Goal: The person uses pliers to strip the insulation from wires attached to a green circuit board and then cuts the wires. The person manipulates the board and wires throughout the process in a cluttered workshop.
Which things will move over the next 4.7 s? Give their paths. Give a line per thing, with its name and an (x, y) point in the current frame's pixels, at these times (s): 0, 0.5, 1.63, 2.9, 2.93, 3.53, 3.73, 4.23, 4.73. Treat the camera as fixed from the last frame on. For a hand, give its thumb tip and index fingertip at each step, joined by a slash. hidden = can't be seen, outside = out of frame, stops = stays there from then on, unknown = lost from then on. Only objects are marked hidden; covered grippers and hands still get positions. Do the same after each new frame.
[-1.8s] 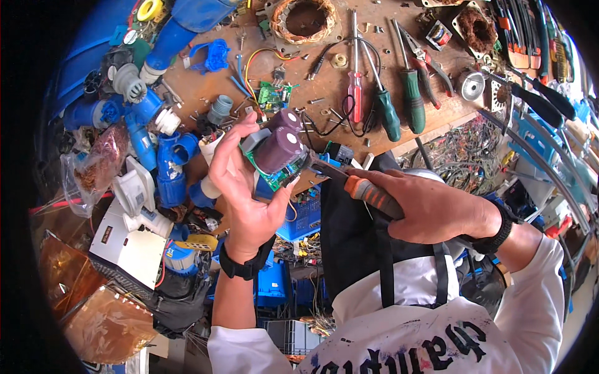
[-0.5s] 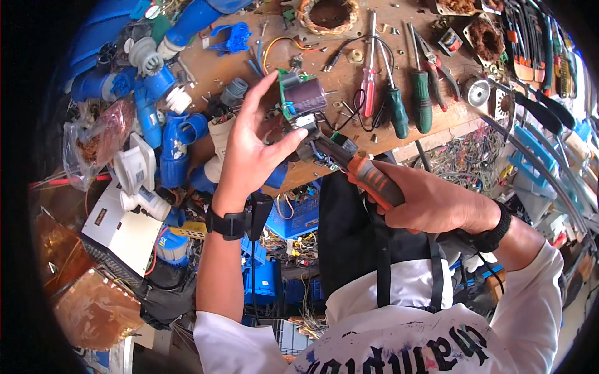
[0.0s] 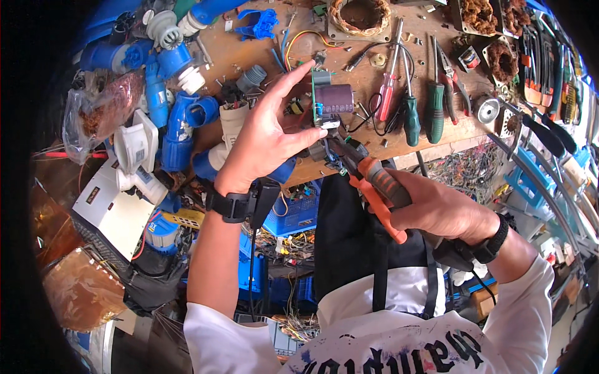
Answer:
orange-handled cutting pliers: (363, 173) (360, 173) (383, 152) (394, 129) (398, 127) (396, 127) (393, 126) (378, 119) (382, 108)
green circuit board with purple capacitors: (328, 100) (328, 102) (279, 67) (261, 117) (263, 116) (285, 130) (286, 128) (312, 119) (320, 109)
left hand: (325, 135)/(315, 66) (321, 134)/(312, 67) (290, 89)/(240, 52) (234, 121)/(255, 110) (239, 121)/(259, 112) (291, 135)/(287, 129) (296, 132)/(281, 130) (310, 127)/(281, 123) (333, 148)/(339, 130)
right hand: (388, 221)/(372, 202) (378, 221)/(368, 200) (394, 204)/(370, 162) (365, 189)/(368, 145) (362, 190)/(366, 136) (352, 185)/(367, 149) (351, 187)/(363, 153) (348, 173)/(363, 154) (358, 163)/(371, 132)

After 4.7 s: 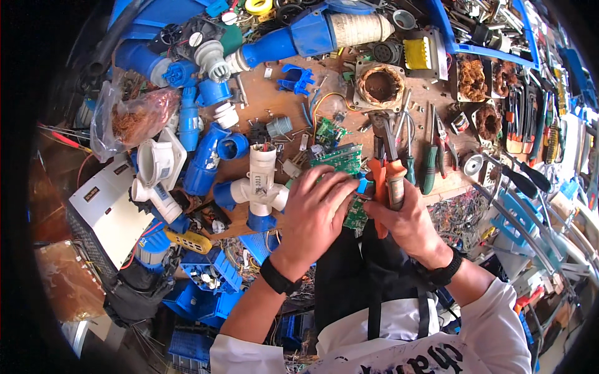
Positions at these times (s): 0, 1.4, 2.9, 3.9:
orange-handled cutting pliers: (387, 166) (393, 217) (415, 259) (437, 239)
left hand: (347, 196)/(355, 182) (320, 164)/(320, 162) (331, 249)/(337, 234) (399, 257)/(401, 239)
right hand: (366, 209)/(377, 184) (382, 256)/(374, 239) (391, 302)/(397, 280) (426, 286)/(436, 234)

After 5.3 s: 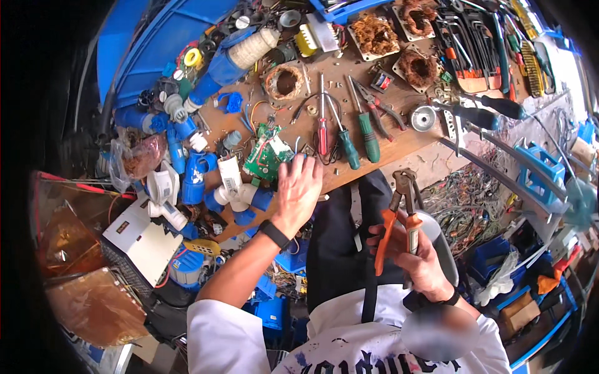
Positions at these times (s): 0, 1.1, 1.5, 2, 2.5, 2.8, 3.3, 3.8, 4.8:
orange-handled cutting pliers: (402, 217) outside outside hidden hidden hidden hidden hidden hidden
right hand: (400, 263)/(394, 207) outside unknown

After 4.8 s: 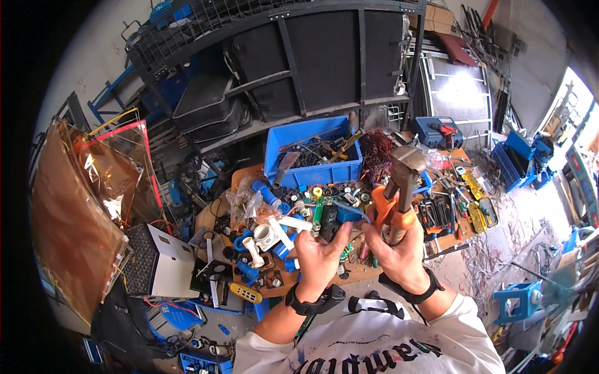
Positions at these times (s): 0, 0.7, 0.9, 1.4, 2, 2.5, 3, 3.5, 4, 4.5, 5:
orange-handled cutting pliers: (395, 208) (403, 186) (400, 191) (382, 218) (389, 205) (388, 217) (404, 218) (414, 225) (414, 218) (407, 212) (397, 205)
green circuit board with blue block, black relay and wires: (332, 215) (334, 225) (329, 225) (323, 232) (312, 215) (317, 203) (335, 206) (353, 206) (356, 205) (349, 204) (343, 198)
left hand: (348, 224)/(344, 220) (344, 240)/(337, 222) (342, 242)/(336, 224) (336, 246)/(332, 224) (323, 229)/(319, 217) (329, 220)/(324, 204) (345, 225)/(340, 213) (367, 226)/(358, 211) (373, 223)/(362, 224) (366, 218)/(357, 217) (361, 206)/(352, 211)
right hand: (365, 229)/(377, 197) (384, 222)/(384, 195) (386, 226)/(387, 204) (384, 254)/(379, 234) (391, 229)/(379, 208) (399, 253)/(374, 210) (419, 259)/(395, 216) (432, 250)/(409, 233) (433, 245)/(412, 208) (429, 235)/(411, 191) (428, 230)/(407, 190)

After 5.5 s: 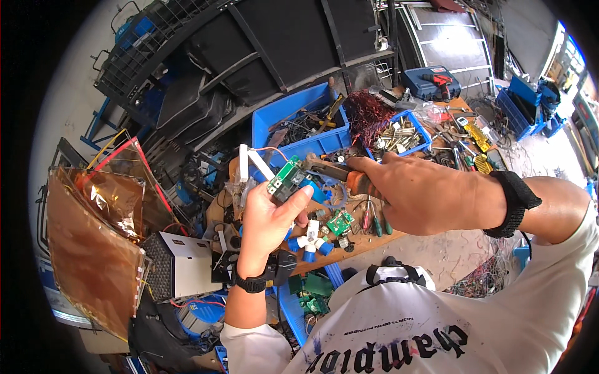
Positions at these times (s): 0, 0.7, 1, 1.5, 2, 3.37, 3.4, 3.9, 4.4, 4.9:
orange-handled cutting pliers: (354, 180) (361, 181) (364, 180) (366, 177) (372, 173) (340, 169) (340, 169) (331, 169) (360, 176) (379, 178)
green circuit board with blue block, black relay and wires: (293, 182) (293, 181) (293, 183) (292, 184) (290, 184) (278, 180) (277, 181) (278, 187) (287, 180) (282, 190)
left hand: (311, 190)/(306, 194) (313, 190)/(304, 194) (313, 195)/(306, 199) (311, 198)/(304, 199) (309, 197)/(303, 189) (278, 181)/(290, 186) (277, 181)/(288, 185) (283, 189)/(290, 189) (291, 184)/(303, 182) (298, 200)/(292, 187)
right hand: (396, 207)/(370, 168) (380, 199)/(382, 177) (386, 197)/(384, 178) (392, 202)/(395, 191) (391, 194)/(393, 177) (341, 198)/(342, 198) (341, 198)/(343, 198) (324, 191)/(327, 192) (330, 224)/(336, 201) (388, 216)/(377, 200)

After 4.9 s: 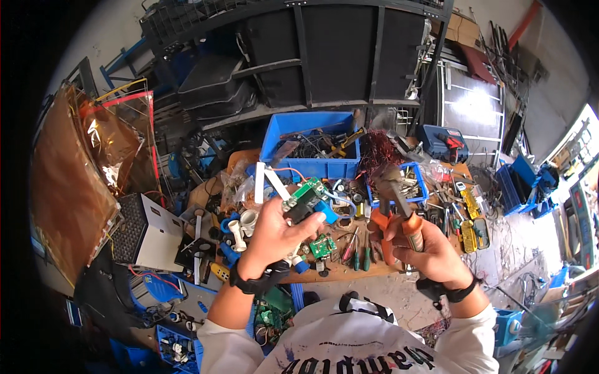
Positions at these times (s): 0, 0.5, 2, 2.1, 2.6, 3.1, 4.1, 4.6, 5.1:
orange-handled cutting pliers: (398, 219) (399, 228) (394, 217) (392, 214) (389, 212) (386, 211) (403, 197) (389, 203) (389, 218)
green circuit board with blue block, black relay and wires: (308, 202) (320, 214) (331, 208) (329, 206) (326, 205) (329, 200) (317, 200) (331, 213) (331, 214)
left hand: (321, 217)/(317, 202) (333, 234)/(330, 207) (350, 219)/(340, 206) (345, 217)/(336, 206) (340, 213)/(332, 206) (344, 208)/(334, 203) (323, 206)/(326, 201) (340, 228)/(337, 204) (337, 223)/(336, 212)
right hand: (395, 253)/(391, 237) (412, 255)/(405, 238) (425, 238)/(418, 215) (423, 238)/(416, 214) (422, 238)/(416, 212) (419, 240)/(408, 210) (400, 232)/(404, 202) (365, 236)/(368, 209) (366, 241)/(370, 223)

